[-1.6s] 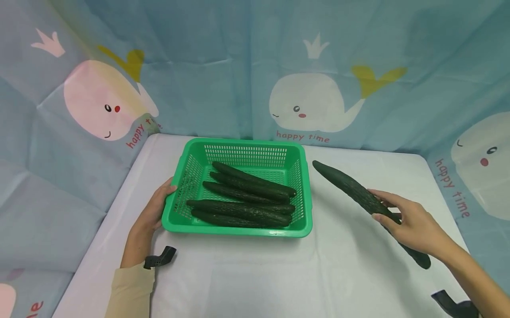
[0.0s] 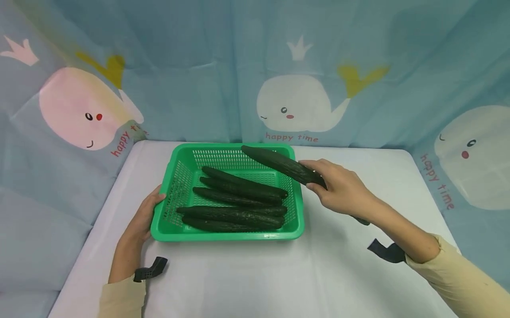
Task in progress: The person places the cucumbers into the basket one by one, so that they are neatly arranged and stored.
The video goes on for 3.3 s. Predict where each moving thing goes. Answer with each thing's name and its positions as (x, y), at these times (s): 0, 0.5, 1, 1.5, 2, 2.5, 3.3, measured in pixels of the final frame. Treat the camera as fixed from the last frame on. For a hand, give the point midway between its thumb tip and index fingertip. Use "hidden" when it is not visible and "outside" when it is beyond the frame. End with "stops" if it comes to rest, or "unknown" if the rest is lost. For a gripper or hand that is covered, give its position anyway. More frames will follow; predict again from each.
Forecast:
long dark green cucumber: (307, 176) (287, 173) (257, 169) (245, 171) (246, 179) (241, 197) (241, 197)
right hand: (301, 174) (278, 171) (246, 164) (231, 165) (231, 172) (232, 162) (245, 173)

